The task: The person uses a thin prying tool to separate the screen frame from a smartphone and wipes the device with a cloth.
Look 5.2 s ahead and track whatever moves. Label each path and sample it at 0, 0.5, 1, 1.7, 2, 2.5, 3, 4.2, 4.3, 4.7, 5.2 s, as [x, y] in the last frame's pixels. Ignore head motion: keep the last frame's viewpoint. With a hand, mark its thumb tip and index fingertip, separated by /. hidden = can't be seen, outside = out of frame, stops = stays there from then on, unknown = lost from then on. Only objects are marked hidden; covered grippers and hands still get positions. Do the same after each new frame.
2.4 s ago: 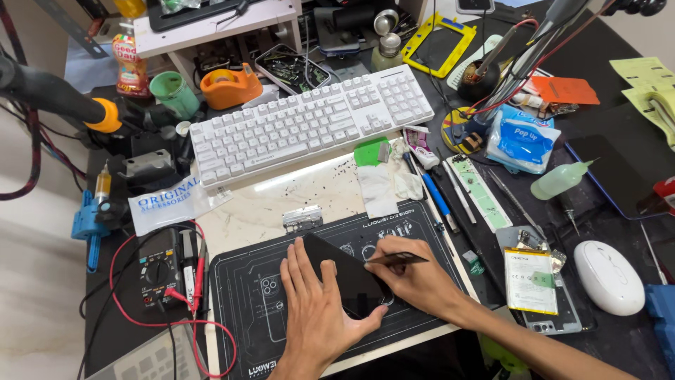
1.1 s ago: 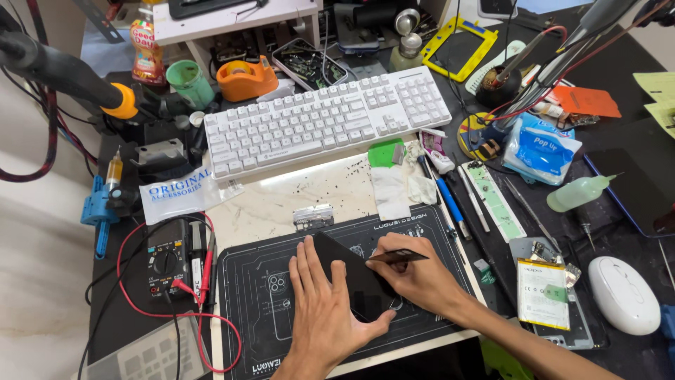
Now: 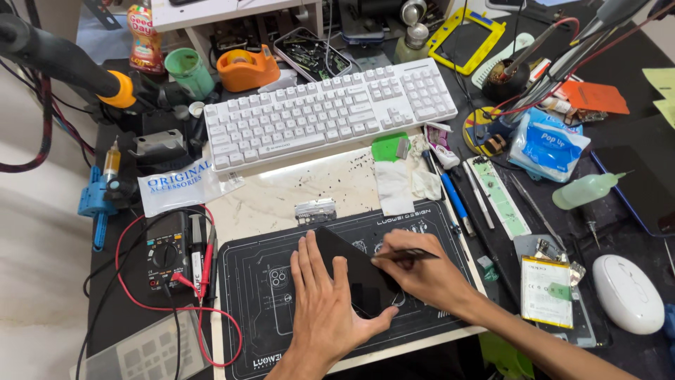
black smartphone: [354, 273] [356, 272] [355, 274] [355, 275] [354, 276] [355, 277] [355, 297] [356, 306] stops
thin metal prying tool with black label: [406, 254] [407, 252] [384, 244] [389, 234] [443, 262] [463, 266] stops
left hand: [394, 312]/[338, 263] [393, 311]/[338, 262] [393, 315]/[339, 263] [395, 313]/[337, 260] [387, 338]/[349, 254] [370, 326]/[387, 271] [395, 321]/[375, 257] [400, 326]/[371, 267] [400, 325]/[369, 267] stops
right hand: [374, 266]/[386, 263] [376, 264]/[387, 262] [357, 255]/[369, 253] [356, 239]/[363, 241] [400, 258]/[402, 260] [418, 263]/[420, 263] stops

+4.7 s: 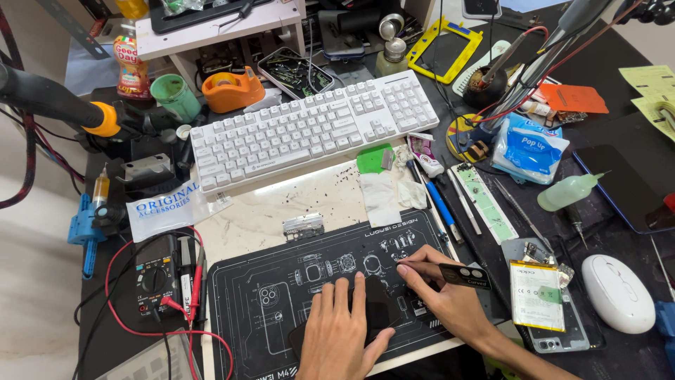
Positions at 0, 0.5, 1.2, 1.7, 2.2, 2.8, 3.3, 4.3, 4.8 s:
thin metal prying tool with black label: [445, 272] [444, 274] [441, 282] [439, 270] [427, 277] [419, 286] [408, 283] [424, 276] [431, 280]
right hand: [402, 273]/[407, 271] [400, 274]/[404, 273] [400, 276]/[396, 265] [397, 277]/[396, 272] [390, 284]/[396, 285] [385, 288]/[388, 287] [379, 280]/[384, 279] [388, 283]/[397, 281] [392, 275]/[396, 282]

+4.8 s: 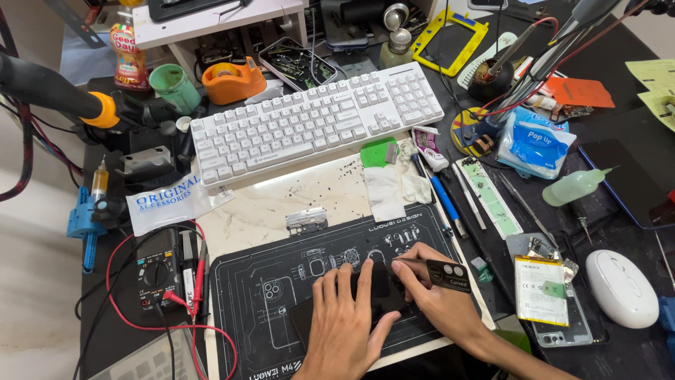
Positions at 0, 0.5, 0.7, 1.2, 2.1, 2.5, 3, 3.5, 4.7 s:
thin metal prying tool with black label: [433, 272] [444, 256] [441, 259] [435, 268] [430, 272] [429, 274] [429, 273] [430, 275] [438, 272]
left hand: [395, 318]/[364, 266] [397, 320]/[363, 268] [396, 319]/[362, 268] [396, 320]/[364, 266] [396, 320]/[363, 267] [395, 320]/[362, 267] [396, 319]/[363, 267] [392, 320]/[366, 264] [392, 298]/[370, 256]
right hand: [395, 267]/[399, 274] [407, 254]/[410, 262] [401, 257]/[403, 262] [394, 267]/[399, 270] [391, 273]/[397, 272] [391, 273]/[396, 271] [390, 273]/[395, 270] [390, 275]/[396, 272] [398, 265]/[395, 257]

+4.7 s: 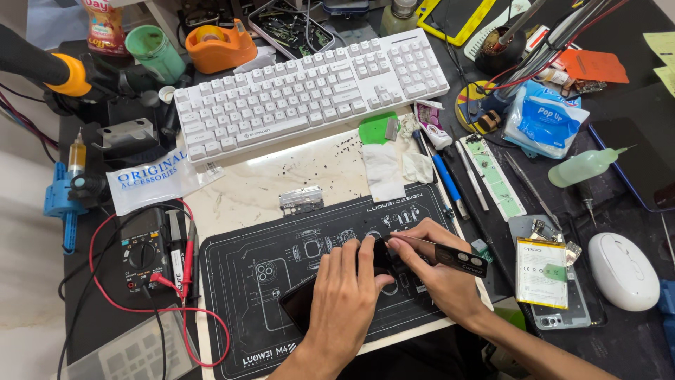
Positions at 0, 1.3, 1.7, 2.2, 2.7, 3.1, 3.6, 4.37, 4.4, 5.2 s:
thin metal prying tool with black label: [440, 253] [438, 264] [438, 269] [437, 271] [436, 271] [434, 279] [442, 273] [439, 268] [439, 268] [431, 254]
left hand: [391, 280]/[369, 238] [387, 276]/[369, 237] [386, 274]/[369, 236] [389, 275]/[368, 235] [389, 275]/[369, 236] [387, 277]/[367, 236] [374, 270]/[358, 231] stops
right hand: [398, 246]/[395, 238] [393, 252]/[392, 246] [394, 254]/[394, 251] [396, 260]/[394, 260] [395, 261]/[393, 261] [396, 269]/[399, 275] [399, 267]/[400, 267] [393, 264]/[395, 256] [394, 264]/[394, 256] [388, 244]/[385, 232]

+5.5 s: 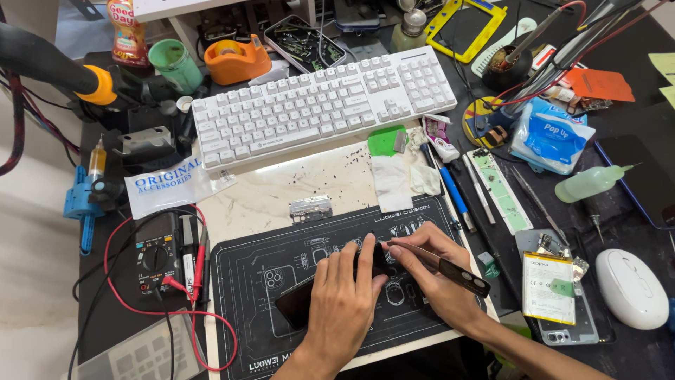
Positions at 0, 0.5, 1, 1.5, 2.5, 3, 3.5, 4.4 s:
right hand: [397, 253]/[394, 247] [393, 255]/[390, 250] [392, 256]/[392, 251] [390, 259]/[391, 253] [388, 259]/[387, 255] [390, 268]/[390, 268] [392, 271]/[393, 268] [396, 254]/[393, 243]

